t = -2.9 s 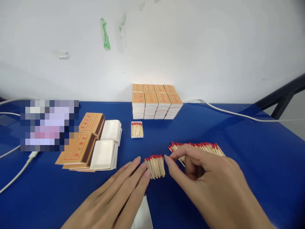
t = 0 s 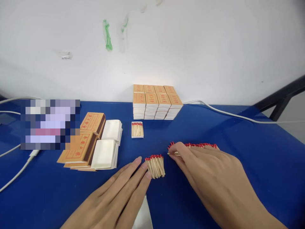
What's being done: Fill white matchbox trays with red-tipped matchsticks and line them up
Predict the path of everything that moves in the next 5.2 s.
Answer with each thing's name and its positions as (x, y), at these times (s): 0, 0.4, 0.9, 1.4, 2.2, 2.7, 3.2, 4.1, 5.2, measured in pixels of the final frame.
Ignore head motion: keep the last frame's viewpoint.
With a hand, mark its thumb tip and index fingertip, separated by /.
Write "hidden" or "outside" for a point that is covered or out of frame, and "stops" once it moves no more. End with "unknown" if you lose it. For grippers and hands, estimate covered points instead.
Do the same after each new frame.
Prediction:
left hand: (137, 213)/(150, 179) (135, 212)/(151, 178) (132, 210)/(151, 179) (130, 209)/(150, 179) (130, 208)/(150, 180) (133, 209)/(154, 181) (137, 213)/(157, 182) (141, 219)/(153, 178) (132, 209)/(149, 178)
right hand: (189, 156)/(174, 154) (175, 150)/(174, 154) (169, 157)/(165, 158) (168, 173)/(157, 177) (179, 162)/(180, 169) (183, 167)/(186, 178) (179, 165)/(181, 175) (172, 164)/(165, 170) (177, 155)/(182, 164)

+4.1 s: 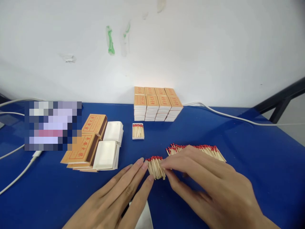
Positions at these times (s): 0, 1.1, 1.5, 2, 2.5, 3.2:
left hand: (142, 219)/(154, 179) (133, 209)/(150, 179) (143, 207)/(148, 177) (145, 212)/(149, 177) (144, 214)/(148, 178) (130, 210)/(151, 179)
right hand: (173, 165)/(165, 172) (178, 156)/(183, 166) (182, 163)/(188, 175) (171, 164)/(176, 176) (179, 154)/(180, 165) (168, 160)/(176, 173)

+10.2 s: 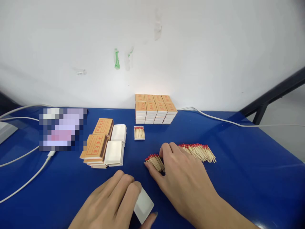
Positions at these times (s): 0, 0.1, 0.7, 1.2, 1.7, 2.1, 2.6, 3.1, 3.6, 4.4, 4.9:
white matchbox tray: (142, 204) (142, 203) (149, 202) (147, 191) (147, 191) (144, 192) (146, 192) (147, 189) (147, 188) (148, 186) (149, 180)
small bunch of red-tipped matchsticks: (155, 163) (157, 162) (157, 159) (156, 158) (158, 156) (145, 193) (145, 190) (145, 189) (144, 188) (146, 186) (148, 179)
left hand: (149, 201)/(141, 190) (150, 203)/(141, 185) (139, 206)/(147, 188) (147, 197)/(146, 182) (145, 197)/(144, 179) (141, 198)/(140, 196) (143, 195)/(139, 194) (143, 193)/(142, 189) (146, 192)/(144, 186) (144, 190)/(141, 192) (144, 190)/(149, 172)
right hand: (152, 159)/(162, 163) (155, 159)/(162, 163) (155, 159)/(158, 160) (159, 157)/(154, 166) (161, 157)/(159, 162) (148, 193)/(156, 199) (150, 190)/(148, 197) (148, 191)/(147, 192) (149, 188)/(149, 187) (151, 179)/(152, 187) (155, 186)/(153, 181)

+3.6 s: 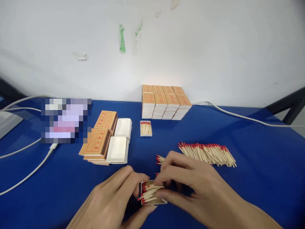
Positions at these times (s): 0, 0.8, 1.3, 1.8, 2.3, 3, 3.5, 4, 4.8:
white matchbox tray: (153, 193) (155, 191) (157, 184) (159, 187) (159, 192) (161, 192) (161, 198) (160, 198) (157, 187)
small bunch of red-tipped matchsticks: (151, 193) (153, 191) (156, 183) (158, 185) (159, 190) (159, 190) (160, 195) (160, 198) (157, 187)
left hand: (153, 197)/(151, 190) (151, 195)/(147, 197) (151, 197)/(157, 175) (155, 196)/(159, 170) (156, 200)/(154, 175) (150, 202)/(154, 207) unknown
right hand: (156, 193)/(156, 192) (158, 183)/(159, 193) (163, 191)/(161, 185) (172, 189)/(164, 184) (166, 193)/(155, 171) (163, 189)/(159, 187) (168, 181)/(157, 189) (165, 214)/(160, 188) (164, 195)/(154, 182)

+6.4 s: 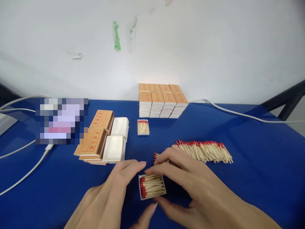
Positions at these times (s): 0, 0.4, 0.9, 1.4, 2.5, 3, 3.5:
white matchbox tray: (152, 186) (150, 186) (150, 184) (153, 187) hidden (149, 182) (148, 180)
small bunch of red-tipped matchsticks: (152, 186) (150, 186) (150, 184) (152, 187) hidden (149, 182) (148, 180)
pair of red-tipped matchsticks: (167, 175) (167, 175) (160, 168) (152, 178) hidden hidden hidden
left hand: (141, 182)/(148, 167) (141, 196)/(145, 169) (137, 190)/(143, 168) (139, 191)/(146, 166) unknown
right hand: (160, 189)/(145, 178) (170, 167)/(166, 170) (168, 165)/(170, 175) (163, 173)/(159, 185) (170, 157)/(162, 161) (158, 191)/(144, 165) (157, 190)/(143, 159)

